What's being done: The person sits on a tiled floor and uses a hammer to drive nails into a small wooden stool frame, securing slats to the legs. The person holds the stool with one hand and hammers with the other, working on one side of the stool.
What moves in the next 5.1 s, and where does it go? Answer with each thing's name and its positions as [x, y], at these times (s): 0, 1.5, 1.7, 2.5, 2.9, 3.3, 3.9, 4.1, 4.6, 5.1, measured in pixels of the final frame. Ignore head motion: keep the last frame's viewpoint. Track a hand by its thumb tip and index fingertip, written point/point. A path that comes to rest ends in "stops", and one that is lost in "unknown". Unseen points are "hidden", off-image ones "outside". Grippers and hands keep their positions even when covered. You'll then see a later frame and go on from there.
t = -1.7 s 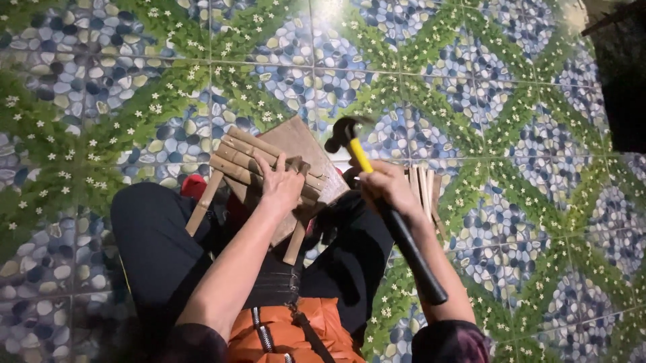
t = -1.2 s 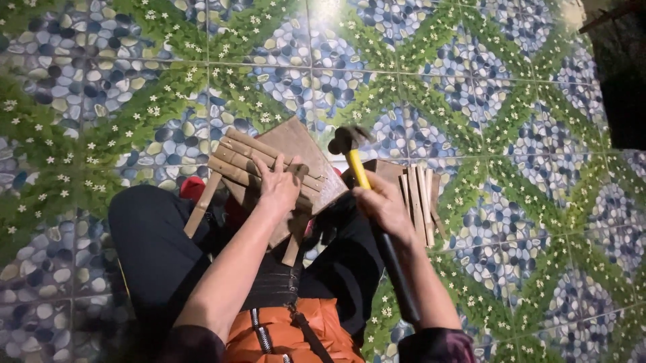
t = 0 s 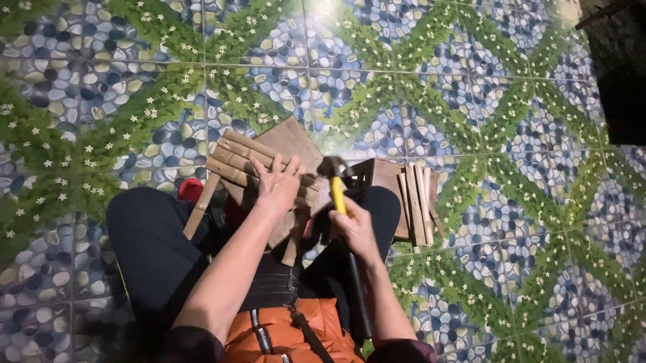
claw hammer with yellow and black handle: [347, 234] [362, 220] [345, 233] [386, 202] [373, 208] [372, 206] [378, 204] [383, 199] stops
right hand: [331, 213]/[328, 200] [349, 204]/[347, 186] [329, 211]/[325, 207] [373, 185]/[370, 169] [354, 194]/[350, 191] [352, 189]/[352, 187] [357, 186]/[359, 189] [365, 179]/[365, 183] [366, 171]/[365, 174] [363, 179]/[365, 183]

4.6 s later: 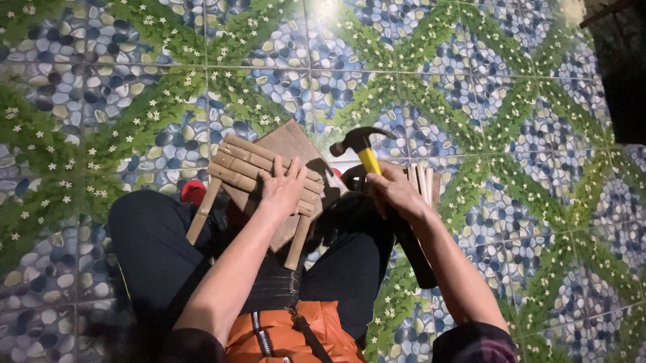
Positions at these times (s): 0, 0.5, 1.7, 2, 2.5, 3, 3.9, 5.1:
claw hammer with yellow and black handle: [385, 198] [383, 202] [378, 213] [377, 208] [370, 212] [367, 218] [360, 228] [365, 221]
right hand: [366, 173]/[365, 176] [363, 182]/[365, 186] [359, 194]/[359, 194] [357, 191]/[353, 170] [349, 195]/[345, 176] [347, 204]/[345, 188] [344, 214]/[345, 206] [349, 210]/[347, 188]

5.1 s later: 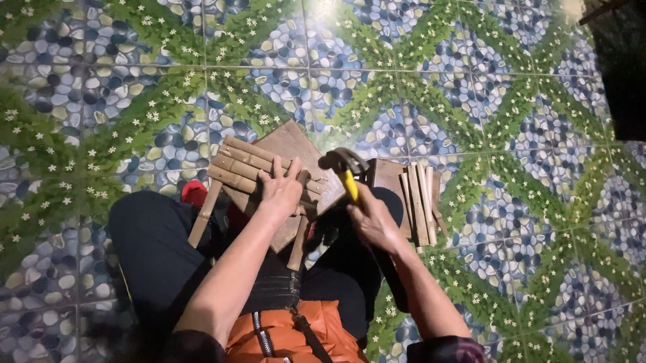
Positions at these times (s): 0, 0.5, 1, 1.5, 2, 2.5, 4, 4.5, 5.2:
claw hammer with yellow and black handle: [365, 220] [362, 224] [372, 221] [372, 222] [355, 230] [354, 233] [348, 236] [349, 236] [355, 230]
right hand: [349, 209]/[347, 187] [346, 211]/[343, 181] [357, 200]/[357, 173] [359, 203]/[361, 175] [340, 216]/[336, 181] [340, 217]/[340, 185] [336, 219]/[337, 191] [336, 222]/[338, 193] [338, 216]/[343, 185]

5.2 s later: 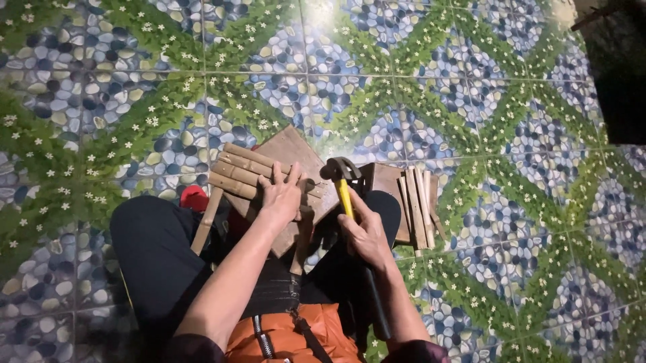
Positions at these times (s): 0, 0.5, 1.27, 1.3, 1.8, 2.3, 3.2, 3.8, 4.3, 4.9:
claw hammer with yellow and black handle: [355, 234] [350, 238] [345, 245] [344, 245] [347, 240] [346, 239] [348, 244] [347, 240] stops
left hand: [296, 222]/[303, 177] [297, 221]/[303, 178] [303, 187]/[303, 171] [304, 184]/[303, 172] [308, 182]/[301, 172] [308, 181]/[302, 171] [303, 178]/[301, 174] [304, 179]/[301, 173] [300, 188]/[302, 174] [302, 183]/[303, 173]
right hand: [339, 220]/[344, 190] [334, 221]/[338, 190] [330, 220]/[331, 202] [330, 219]/[331, 204] [341, 211]/[335, 202] [338, 215]/[331, 203] [339, 216]/[333, 216] [337, 212]/[331, 202] [337, 205]/[332, 204] [333, 207]/[329, 206]

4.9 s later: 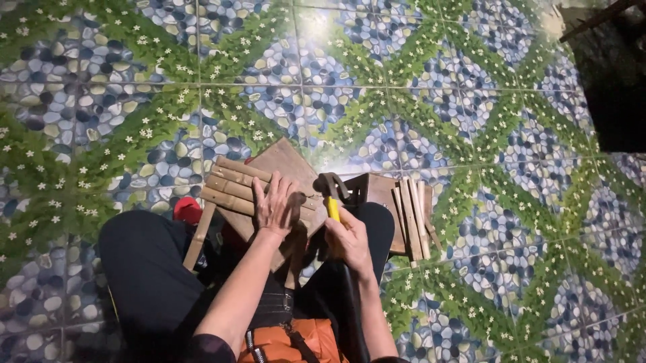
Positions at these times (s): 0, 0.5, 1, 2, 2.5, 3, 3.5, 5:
right hand: [326, 219]/[323, 218] [325, 221]/[320, 216] [339, 216]/[326, 207] [331, 217]/[323, 218] [330, 217]/[320, 216] [330, 215]/[324, 218] [329, 213]/[326, 221] [333, 208]/[323, 210]

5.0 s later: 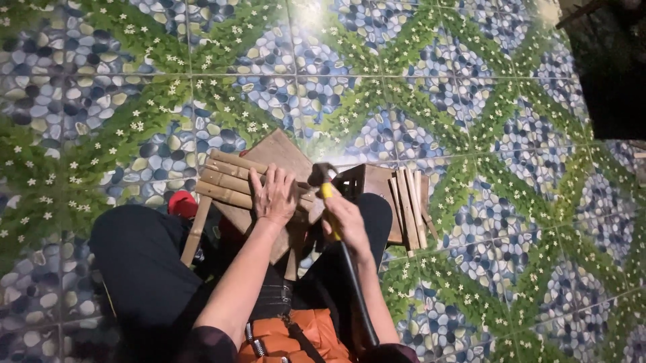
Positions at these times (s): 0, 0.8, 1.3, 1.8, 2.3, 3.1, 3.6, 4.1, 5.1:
claw hammer with yellow and black handle: [339, 241] [341, 240] [341, 241] [336, 243] [338, 242] [342, 240] [336, 243] [370, 212] [365, 212]
right hand: [328, 200]/[319, 202] [330, 200]/[322, 205] [331, 201]/[326, 211] [325, 204]/[322, 217] [328, 202]/[324, 213] [331, 199]/[324, 207] [322, 207]/[317, 209] [352, 190]/[347, 183] [347, 189]/[344, 185]

